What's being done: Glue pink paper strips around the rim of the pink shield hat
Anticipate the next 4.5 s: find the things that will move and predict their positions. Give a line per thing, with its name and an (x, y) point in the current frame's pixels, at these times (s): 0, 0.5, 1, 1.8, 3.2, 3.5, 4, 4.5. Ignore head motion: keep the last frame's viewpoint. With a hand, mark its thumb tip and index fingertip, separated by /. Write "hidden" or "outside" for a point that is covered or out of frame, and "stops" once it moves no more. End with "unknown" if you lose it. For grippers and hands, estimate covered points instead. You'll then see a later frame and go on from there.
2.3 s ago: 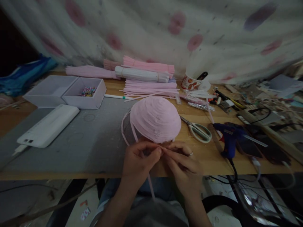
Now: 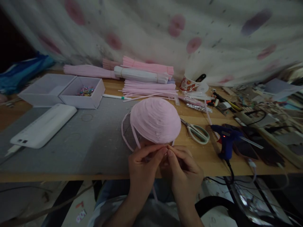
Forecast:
pink paper strip: (143, 158) (143, 158) (144, 159) (146, 159) (147, 160) (146, 160) (147, 160) (150, 159)
left hand: (165, 149)/(166, 146) (165, 149)/(166, 148) (164, 149)/(166, 146) (167, 150)/(170, 146) (165, 150)/(169, 147) (167, 151)/(168, 146) (166, 152)/(169, 152) (174, 157)/(175, 164)
right hand: (168, 151)/(166, 147) (167, 151)/(166, 149) (167, 150)/(164, 147) (169, 149)/(166, 149) (168, 150)/(165, 149) (169, 151)/(167, 148) (168, 156)/(164, 152) (188, 155)/(187, 155)

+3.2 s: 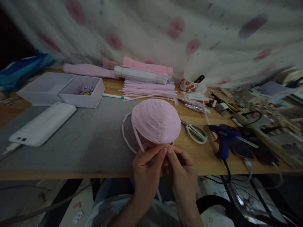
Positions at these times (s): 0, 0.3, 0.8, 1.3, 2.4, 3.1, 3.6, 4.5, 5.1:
blue hot glue gun: (225, 137) (225, 137) (225, 137) (225, 137) (225, 137) (225, 137) (225, 137) (225, 137) (252, 153)
pink paper strip: (146, 159) (146, 159) (147, 158) (149, 158) (156, 156) (164, 146) (165, 150) (161, 148) (164, 150)
left hand: (164, 149)/(168, 146) (166, 150)/(167, 145) (165, 151)/(169, 151) (173, 155)/(174, 163) (165, 156)/(170, 166) (162, 148)/(161, 148) (165, 145)/(166, 154) (165, 151)/(169, 153) (170, 156)/(173, 158)
right hand: (168, 148)/(164, 148) (168, 149)/(166, 147) (167, 154)/(163, 151) (186, 153)/(186, 154) (161, 169)/(154, 158) (178, 161)/(172, 168) (181, 166)/(165, 168) (240, 155)/(235, 154) (231, 145)/(230, 144)

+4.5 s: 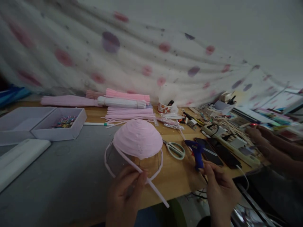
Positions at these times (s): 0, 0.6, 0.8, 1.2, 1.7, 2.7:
pink dome hat on wire frame: (137, 144) (140, 145) (141, 142) (139, 138) (135, 133) (138, 133)
blue hot glue gun: (197, 150) (214, 160) (220, 175) (192, 176) (199, 154) (202, 153)
pink paper strip: (142, 172) (145, 173) (146, 169) (142, 172) (129, 170) (134, 172)
left hand: (145, 174)/(149, 175) (151, 179)/(154, 180) (153, 179)/(154, 179) (148, 175)/(148, 176) (131, 163)/(130, 168) (136, 165)/(134, 168)
right hand: (207, 164)/(205, 164) (199, 156)/(200, 155) (205, 171)/(198, 169) (189, 187)/(171, 175) (193, 146)/(192, 155) (145, 166)/(141, 175)

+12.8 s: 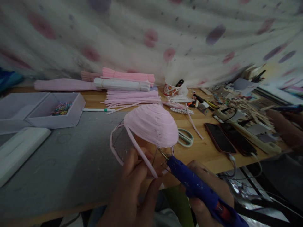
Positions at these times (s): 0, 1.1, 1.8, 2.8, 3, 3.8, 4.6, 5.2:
pink dome hat on wire frame: (149, 132) (148, 132) (148, 132) (150, 133) (150, 133) (147, 131) (141, 141) (139, 143)
blue hot glue gun: (201, 190) (221, 178) (212, 145) stops
pink paper strip: (144, 158) (144, 159) (144, 159) (154, 151) (152, 146) (146, 144) hidden hidden
left hand: (156, 174)/(162, 169) (153, 173)/(158, 172) (153, 174)/(158, 174) (156, 166)/(153, 180) (156, 165)/(152, 180) (144, 169)/(145, 172) (117, 141)/(113, 141) (118, 144)/(121, 150)
right hand: (196, 204)/(190, 195) (201, 170)/(200, 172) (231, 158)/(234, 163) (177, 164)/(174, 170) (179, 158)/(175, 159) (168, 148)/(166, 151) (157, 160)/(155, 167) (155, 159)/(155, 167)

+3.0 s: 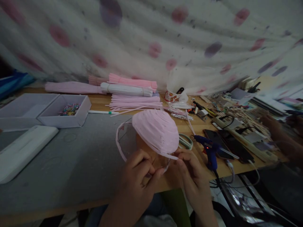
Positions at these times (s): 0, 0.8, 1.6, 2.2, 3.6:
pink dome hat on wire frame: (152, 136) (150, 133) (143, 143) (142, 144) (139, 133)
pink paper strip: (154, 148) (148, 145) hidden hidden hidden
left hand: (157, 166)/(154, 180) (146, 169)/(147, 172) (122, 142)/(117, 142) (123, 144)/(124, 151) (111, 173)/(107, 169)
right hand: (179, 160)/(175, 161) (169, 150)/(166, 153) (157, 161)/(155, 168) (156, 161)/(155, 168) (150, 149)/(149, 156)

